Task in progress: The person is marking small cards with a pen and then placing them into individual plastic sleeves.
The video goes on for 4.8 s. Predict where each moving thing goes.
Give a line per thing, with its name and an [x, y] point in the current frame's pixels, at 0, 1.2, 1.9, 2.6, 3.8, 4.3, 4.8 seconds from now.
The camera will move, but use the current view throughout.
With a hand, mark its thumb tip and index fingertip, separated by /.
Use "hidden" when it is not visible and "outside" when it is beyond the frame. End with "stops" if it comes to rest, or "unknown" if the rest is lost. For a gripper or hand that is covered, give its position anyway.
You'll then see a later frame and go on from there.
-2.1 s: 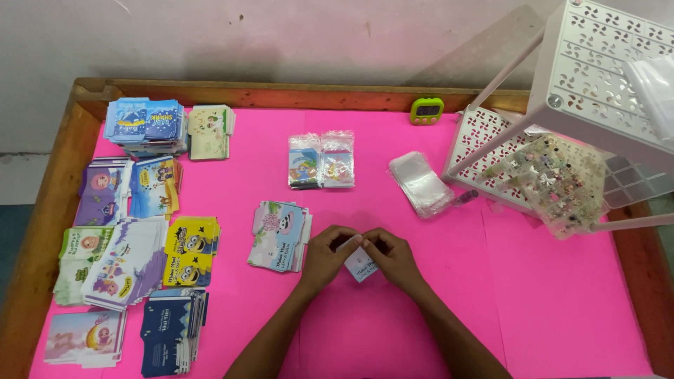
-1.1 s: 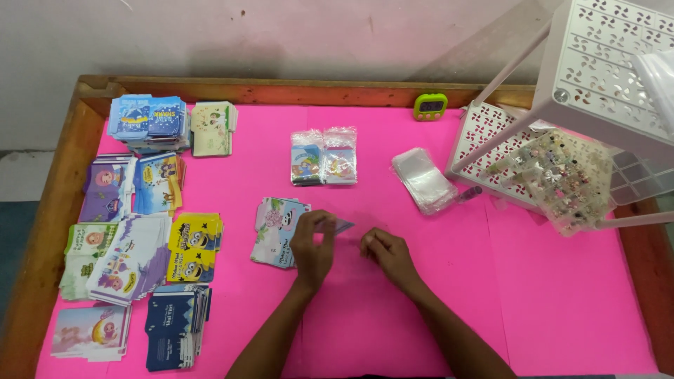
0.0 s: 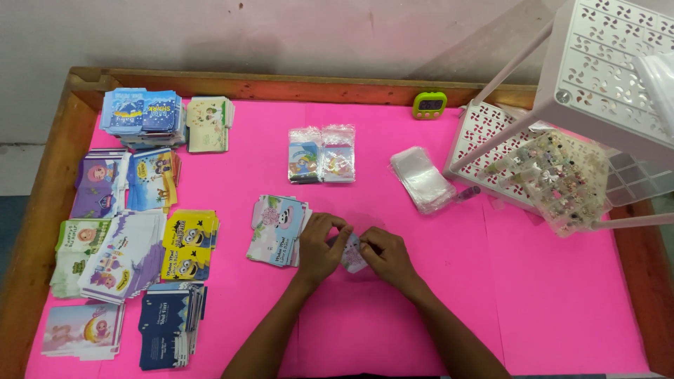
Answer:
light blue panda card: [354, 255] [371, 222] [362, 213] [370, 249] [358, 261] [360, 239] [369, 242]
left hand: [351, 225]/[347, 231] [356, 229]/[350, 228] [346, 222]/[337, 212] [357, 233]/[355, 236] [356, 235]/[356, 236] [351, 228]/[342, 225] [355, 236]/[349, 236]
right hand: [363, 242]/[361, 249] [361, 238]/[374, 214] [380, 229]/[392, 207] [372, 232]/[373, 230] [373, 242]/[374, 247] [424, 200]/[423, 193] [408, 205]/[421, 192]

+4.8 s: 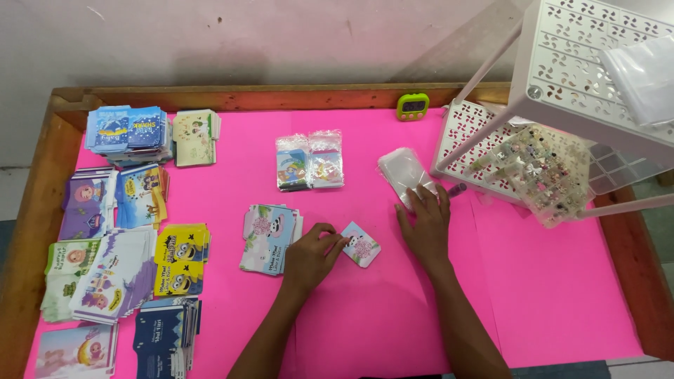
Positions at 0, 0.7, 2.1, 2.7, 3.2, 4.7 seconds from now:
light blue panda card: [360, 244] [351, 245] [363, 227] [353, 239] [351, 243] [349, 224]
clear plastic sleeve: [405, 175] [338, 235] [327, 221] [341, 222] [344, 232] [357, 227]
left hand: [346, 240]/[341, 240] [328, 222]/[340, 217] [325, 221]/[322, 213] [338, 227]/[334, 213] [343, 231]/[337, 215] [337, 227]/[333, 221]
right hand: [397, 205]/[409, 192] [345, 249]/[344, 234] [370, 228]/[375, 215] [358, 240]/[363, 225] [353, 245]/[356, 220] [365, 231]/[368, 227]

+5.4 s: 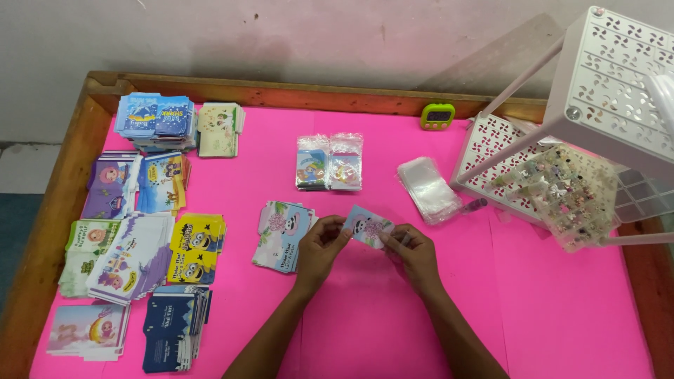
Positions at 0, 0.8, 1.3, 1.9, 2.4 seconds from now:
light blue panda card: [368, 226] [362, 239] [371, 217] [372, 180] [372, 180]
clear plastic sleeve: [373, 228] [368, 239] [371, 214] [372, 175] [372, 175]
left hand: [349, 230]/[344, 220] [341, 230]/[346, 226] [354, 235]/[350, 226] [355, 239]/[358, 233] [355, 238]/[359, 233]
right hand: [382, 237]/[387, 236] [387, 235]/[385, 236] [376, 234]/[378, 232] [386, 198]/[401, 188] [361, 209]/[371, 190]

